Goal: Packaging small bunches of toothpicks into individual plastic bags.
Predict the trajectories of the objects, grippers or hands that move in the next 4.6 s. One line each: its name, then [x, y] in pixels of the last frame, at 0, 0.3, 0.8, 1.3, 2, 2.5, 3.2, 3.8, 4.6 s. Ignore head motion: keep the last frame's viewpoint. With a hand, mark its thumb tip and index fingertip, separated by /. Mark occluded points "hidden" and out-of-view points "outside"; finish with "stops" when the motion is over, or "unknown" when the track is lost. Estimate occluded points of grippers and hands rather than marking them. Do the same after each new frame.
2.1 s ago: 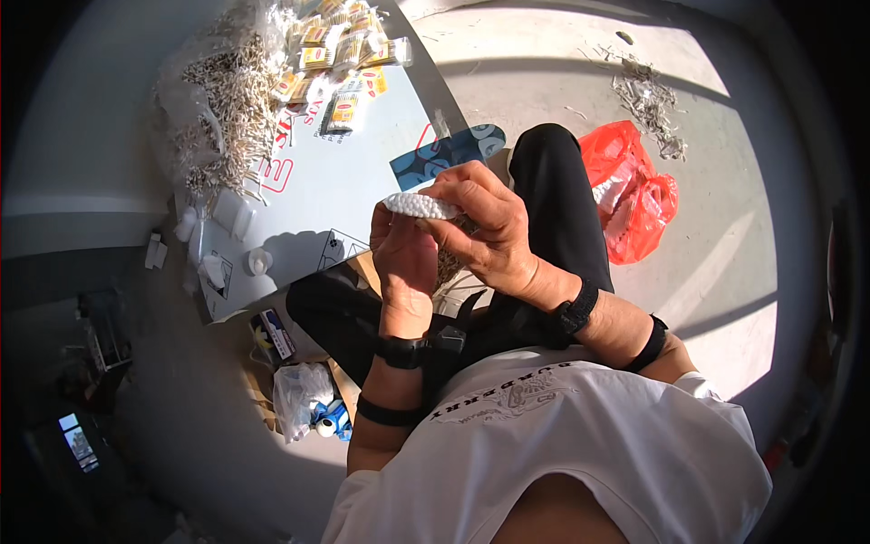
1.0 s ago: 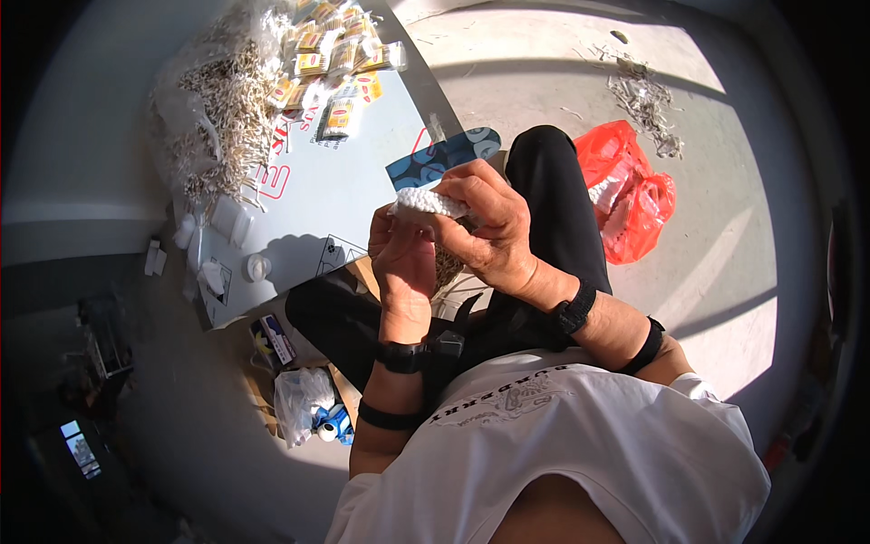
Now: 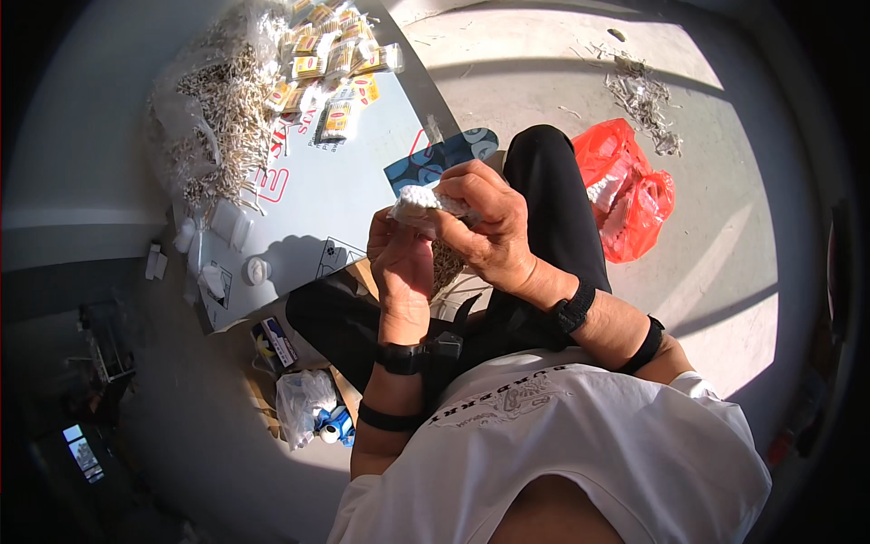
small clear plastic packet of cotton swabs: [427, 205] [424, 207] [418, 207] [433, 216] [429, 239] [423, 243] [424, 232] [410, 204] [418, 208]
right hand: [437, 218]/[442, 194] [430, 223]/[439, 199] [424, 223]/[433, 199] [419, 231]/[424, 199] [419, 266]/[408, 216] [409, 269]/[404, 220] [415, 251]/[406, 209] [420, 230]/[413, 194] [437, 190]/[416, 206]

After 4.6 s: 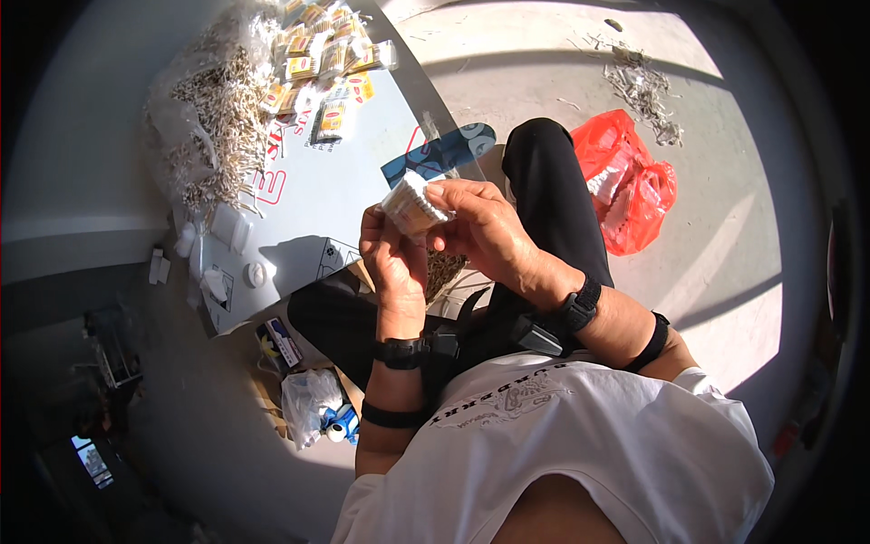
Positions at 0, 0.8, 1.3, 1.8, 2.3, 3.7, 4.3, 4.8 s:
small clear plastic packet of cotton swabs: [415, 207] [410, 211] [415, 204] [415, 200] [412, 205] [419, 208] [432, 205] [439, 202]
left hand: [390, 216]/[383, 208] [404, 215]/[404, 199] [409, 208]/[406, 195] [407, 208]/[406, 192] [400, 210]/[396, 199] [405, 215]/[400, 199] [416, 214]/[412, 196] [419, 214]/[421, 194]
right hand: [433, 189]/[413, 205] [411, 240]/[409, 192] [416, 233]/[421, 187] [422, 220]/[426, 189] [426, 211]/[413, 193] [417, 230]/[416, 192] [415, 228]/[420, 186] [419, 224]/[427, 186]

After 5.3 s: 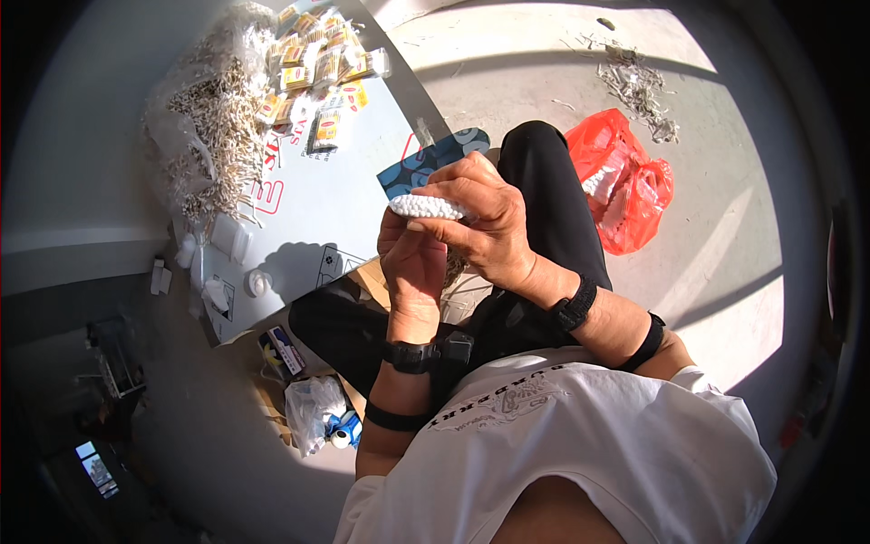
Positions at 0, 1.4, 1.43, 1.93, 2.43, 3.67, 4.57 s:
small clear plastic packet of cotton swabs: [427, 208] [415, 204] [413, 204] [427, 200] [421, 200] [422, 201] [401, 200]
left hand: [413, 221]/[412, 201] [377, 202]/[380, 205] [376, 202]/[377, 205] [433, 215]/[404, 178] [442, 222]/[411, 181] [443, 224]/[415, 182] [423, 257]/[425, 239]
right hand: [417, 231]/[421, 194] [464, 180]/[454, 191] [464, 181]/[454, 191] [464, 188]/[458, 196] [464, 189]/[458, 197] [462, 186]/[456, 192] [463, 172]/[456, 175]

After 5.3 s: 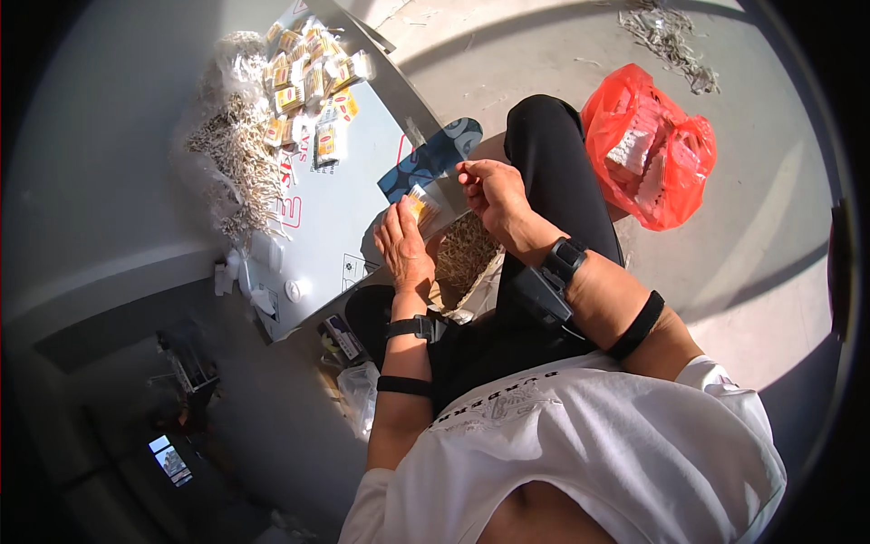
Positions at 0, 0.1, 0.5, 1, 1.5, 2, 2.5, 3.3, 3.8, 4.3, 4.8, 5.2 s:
small clear plastic packet of cotton swabs: [420, 208] [422, 212] [426, 215] [428, 216] [427, 221] [423, 223] [422, 213] [443, 217] stops
left hand: [429, 232]/[401, 194] [424, 235]/[403, 199] [427, 230]/[417, 210] [436, 227]/[418, 206] [442, 226]/[424, 211] [438, 224]/[423, 213] [437, 216]/[423, 202] [452, 228]/[445, 212] stops
right hand: [468, 164]/[461, 168] [467, 167]/[460, 170] [450, 208]/[444, 198] [440, 221]/[431, 207] [441, 218]/[428, 205] [440, 222]/[423, 206] [447, 224]/[430, 199] [453, 213]/[439, 194] stops

